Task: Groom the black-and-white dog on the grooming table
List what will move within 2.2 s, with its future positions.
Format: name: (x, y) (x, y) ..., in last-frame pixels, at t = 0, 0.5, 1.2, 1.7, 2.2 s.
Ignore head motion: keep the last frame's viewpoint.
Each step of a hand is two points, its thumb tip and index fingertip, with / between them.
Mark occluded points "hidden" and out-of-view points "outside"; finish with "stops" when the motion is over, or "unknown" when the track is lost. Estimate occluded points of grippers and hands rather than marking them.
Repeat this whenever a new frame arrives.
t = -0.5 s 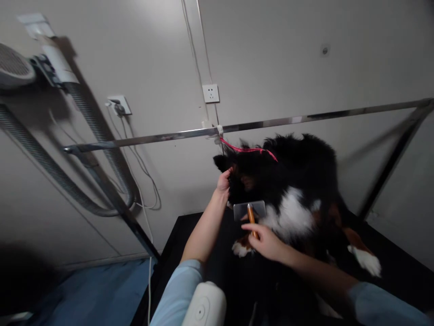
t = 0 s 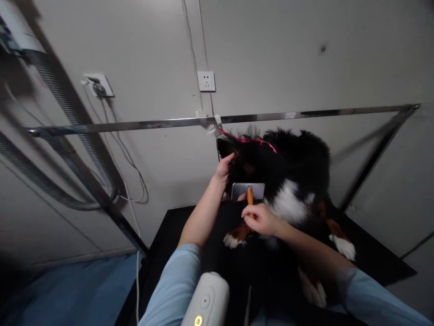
slicker brush with orange handle: (249, 195) (245, 203) (231, 199) (258, 166) (249, 187)
black-and-white dog: (288, 181) (286, 179) (288, 174) (295, 170) (300, 174)
pink grooming leash: (247, 140) (247, 140) (247, 140) (247, 140) (230, 154)
left hand: (235, 154)/(243, 154) (238, 153)/(242, 153) (227, 153)/(228, 153) (237, 149)/(237, 150) (236, 162)/(236, 165)
right hand: (246, 228)/(241, 230) (247, 220)/(249, 226) (229, 205)/(230, 210) (256, 181)/(255, 168) (240, 177)/(243, 181)

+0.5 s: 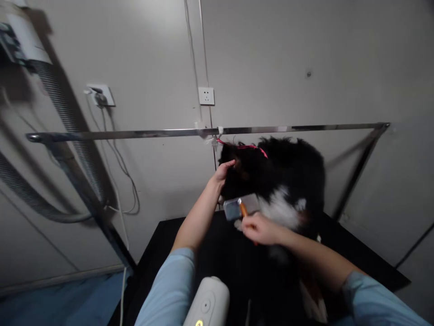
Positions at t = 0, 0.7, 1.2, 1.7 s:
slicker brush with orange handle: (242, 209) (228, 205) (255, 173) (246, 194)
black-and-white dog: (281, 186) (283, 180) (290, 177) (294, 181)
pink grooming leash: (244, 147) (244, 147) (244, 147) (230, 161)
left hand: (235, 160)/(240, 161) (225, 160)/(226, 161) (234, 156)/(234, 158) (232, 170)/(233, 172)
right hand: (244, 226)/(246, 233) (226, 212)/(227, 217) (253, 188)/(251, 175) (237, 184)/(240, 187)

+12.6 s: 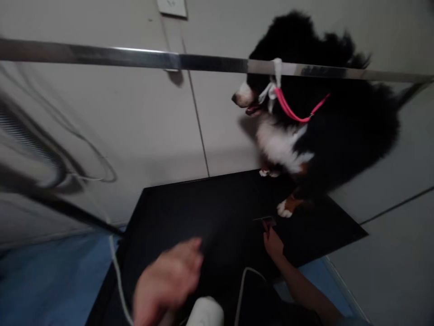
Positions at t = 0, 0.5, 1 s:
slicker brush with orange handle: (265, 222) (252, 225) hidden
right hand: (266, 233)/(269, 226) (260, 234)/(268, 223) outside

